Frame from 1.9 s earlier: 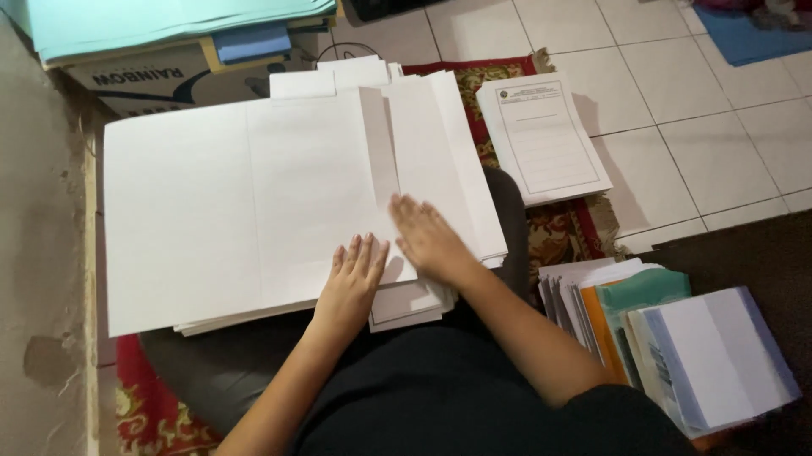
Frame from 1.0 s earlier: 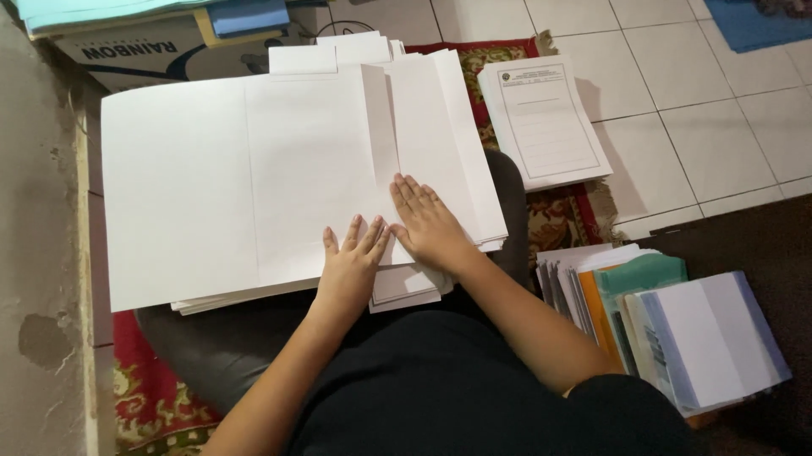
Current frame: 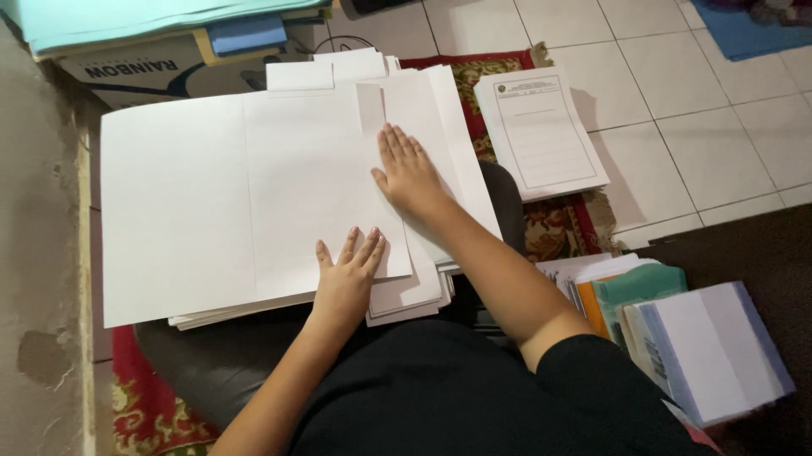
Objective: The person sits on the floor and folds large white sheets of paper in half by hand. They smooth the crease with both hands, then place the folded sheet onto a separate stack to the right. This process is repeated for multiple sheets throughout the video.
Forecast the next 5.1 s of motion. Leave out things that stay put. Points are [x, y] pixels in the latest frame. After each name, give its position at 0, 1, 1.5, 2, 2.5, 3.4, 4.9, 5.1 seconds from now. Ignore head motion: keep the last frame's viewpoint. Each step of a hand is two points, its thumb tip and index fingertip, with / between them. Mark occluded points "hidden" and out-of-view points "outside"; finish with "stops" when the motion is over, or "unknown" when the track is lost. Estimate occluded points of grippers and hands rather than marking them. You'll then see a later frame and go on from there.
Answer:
white paper folder sheet with printed cover: [252, 196] [257, 202] [261, 199] [257, 200] [302, 199] [334, 204] [355, 204] [351, 207]
left hand: [360, 279]/[383, 240] [374, 281]/[385, 242] [369, 280]/[390, 236] [361, 285]/[387, 242] [324, 316]/[345, 277] [247, 206]/[213, 185] [289, 194]/[262, 170] [289, 195]/[261, 171]
right hand: [373, 175]/[382, 135] [374, 132]/[385, 96] [374, 157]/[387, 121] [376, 169]/[385, 132] [485, 137]/[464, 126] [412, 186]/[425, 155] [299, 202]/[289, 160] [312, 168]/[314, 126]

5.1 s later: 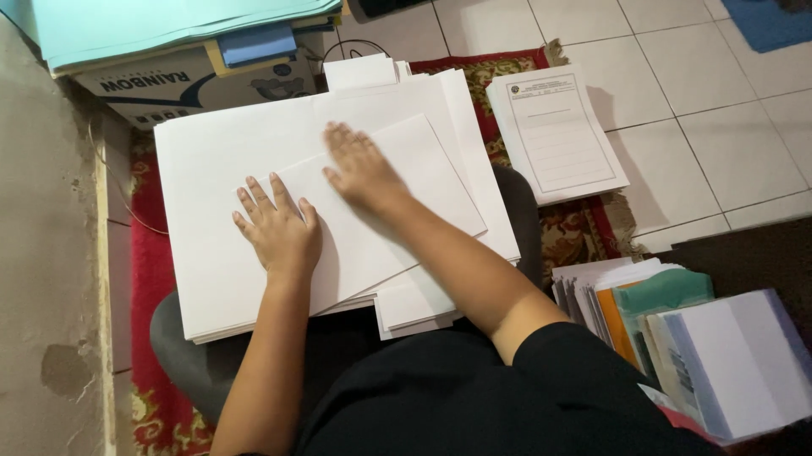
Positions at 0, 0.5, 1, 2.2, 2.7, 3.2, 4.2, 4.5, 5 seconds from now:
right hand: [325, 175]/[326, 132] [384, 195]/[392, 153] [349, 154]/[359, 115] [398, 155]/[413, 119] [317, 201]/[318, 156] [414, 180]/[427, 141] [406, 202]/[416, 159] [347, 213]/[353, 164] [395, 155]/[412, 117]

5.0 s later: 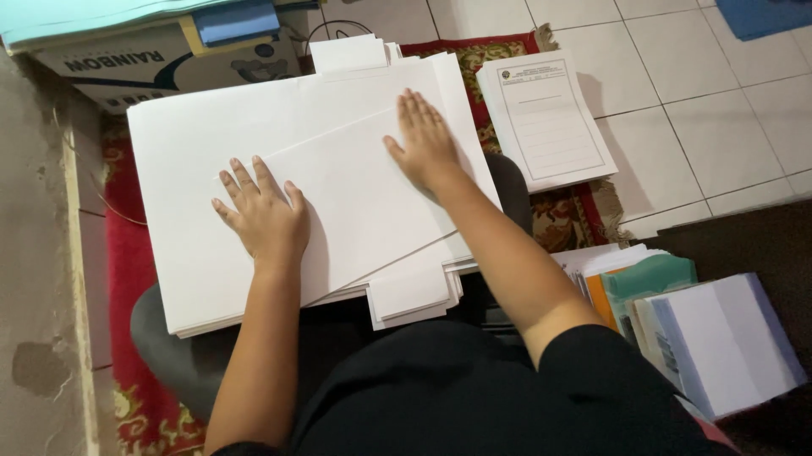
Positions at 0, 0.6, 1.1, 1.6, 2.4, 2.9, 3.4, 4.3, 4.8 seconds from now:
left hand: [290, 184]/[257, 160] [293, 208]/[266, 178] [283, 227]/[247, 201] [294, 175]/[274, 150] [281, 220]/[243, 198] [275, 175]/[252, 149] [279, 181]/[251, 158] [308, 262]/[279, 225] [320, 312]/[300, 242]
right hand: [384, 139]/[402, 99] [324, 166]/[338, 117] [414, 199]/[426, 155] [297, 181]/[303, 130] [425, 211]/[445, 172] [308, 166]/[325, 123] [391, 154]/[412, 114] [388, 143]/[407, 104] [443, 220]/[457, 182]

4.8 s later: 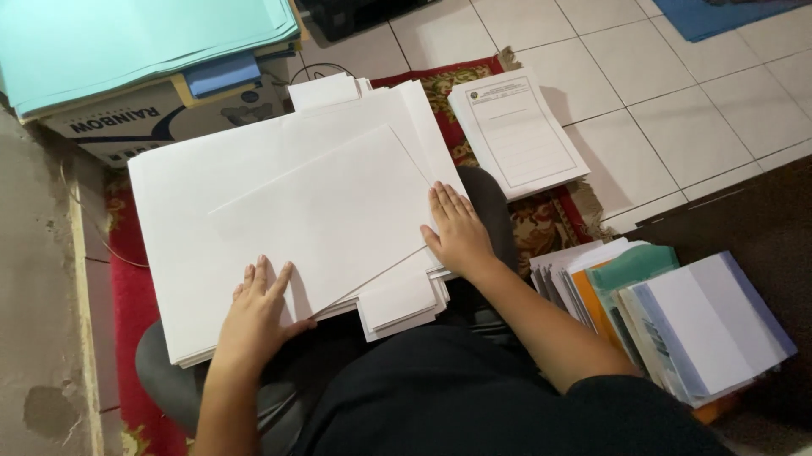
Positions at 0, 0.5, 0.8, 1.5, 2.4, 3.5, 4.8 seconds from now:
white paper folder sheet with printed cover: [330, 223] [312, 192] [240, 143] [346, 203] [528, 126] [520, 126] [526, 131]
white paper folder sheet with printed cover: [254, 165] [254, 165] [254, 165] [254, 165] [254, 165] [254, 165] [313, 219]
left hand: [314, 328]/[289, 262] [250, 290]/[262, 263] [292, 301]/[278, 295] [376, 286]/[362, 267] [370, 181]/[376, 170] [368, 181]/[377, 174] [384, 325]/[392, 282]
right hand: [422, 229]/[432, 193] [458, 214]/[448, 195] [399, 281]/[386, 262] [426, 247]/[421, 233] [550, 175]/[559, 167] [539, 178]/[546, 176] [409, 319]/[394, 279]

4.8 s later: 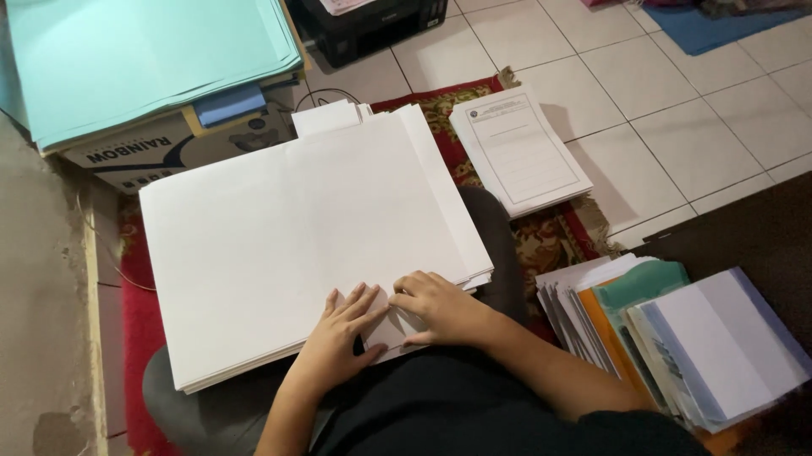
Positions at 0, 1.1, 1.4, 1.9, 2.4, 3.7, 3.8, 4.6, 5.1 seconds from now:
white paper folder sheet with printed cover: [311, 243] [328, 233] [328, 225] [314, 234] [311, 233] [305, 234] [304, 237] [305, 239] [303, 227]
left hand: [383, 350]/[390, 306] [375, 306]/[367, 272] [377, 301]/[372, 281] [384, 318]/[358, 270] [343, 297]/[338, 253] [339, 286]/[338, 264] [341, 286]/[340, 265] [389, 300]/[384, 271] [359, 300]/[374, 270]
right hand: [408, 343]/[391, 303] [392, 272]/[393, 271] [380, 279]/[376, 257] [367, 282]/[356, 242] [369, 273]/[369, 231] [373, 280]/[364, 245] [359, 287]/[344, 253] [465, 231]/[464, 211] [471, 248]/[478, 196]

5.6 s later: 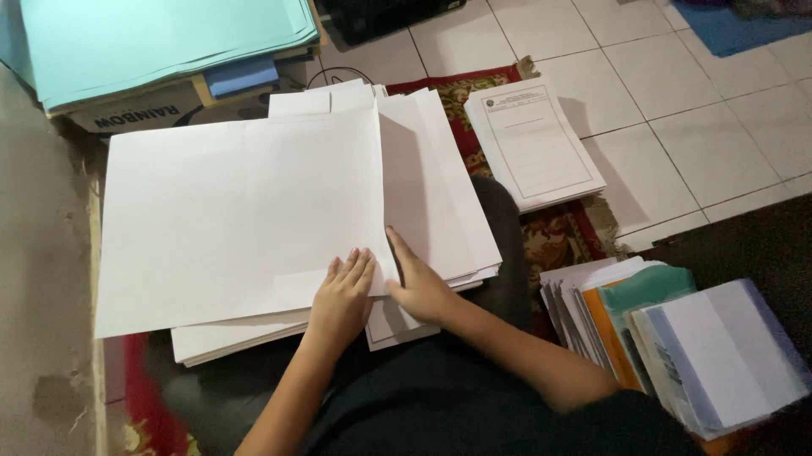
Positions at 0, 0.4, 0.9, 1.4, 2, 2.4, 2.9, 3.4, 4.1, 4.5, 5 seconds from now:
white paper folder sheet with printed cover: [245, 215] [247, 216] [245, 220] [246, 221] [243, 223] [244, 219] [248, 218] [246, 219] [247, 222] [277, 224] [320, 243]
left hand: [366, 290]/[372, 260] [374, 293]/[366, 248] [374, 298]/[383, 262] [376, 300]/[382, 260] [377, 298]/[375, 255] [377, 297]/[372, 252] [384, 296]/[379, 253] [381, 300]/[378, 257] [375, 304]/[378, 258] [337, 315]/[372, 274] [210, 283]/[202, 300]
right hand: [393, 284]/[390, 227] [386, 261]/[374, 230] [376, 225]/[380, 189] [365, 196]/[373, 162] [365, 197]/[374, 163] [359, 179]/[369, 147] [362, 167]/[372, 133] [375, 224]/[380, 187] [363, 180]/[370, 148] [457, 184]/[428, 186] [471, 178]/[453, 165]

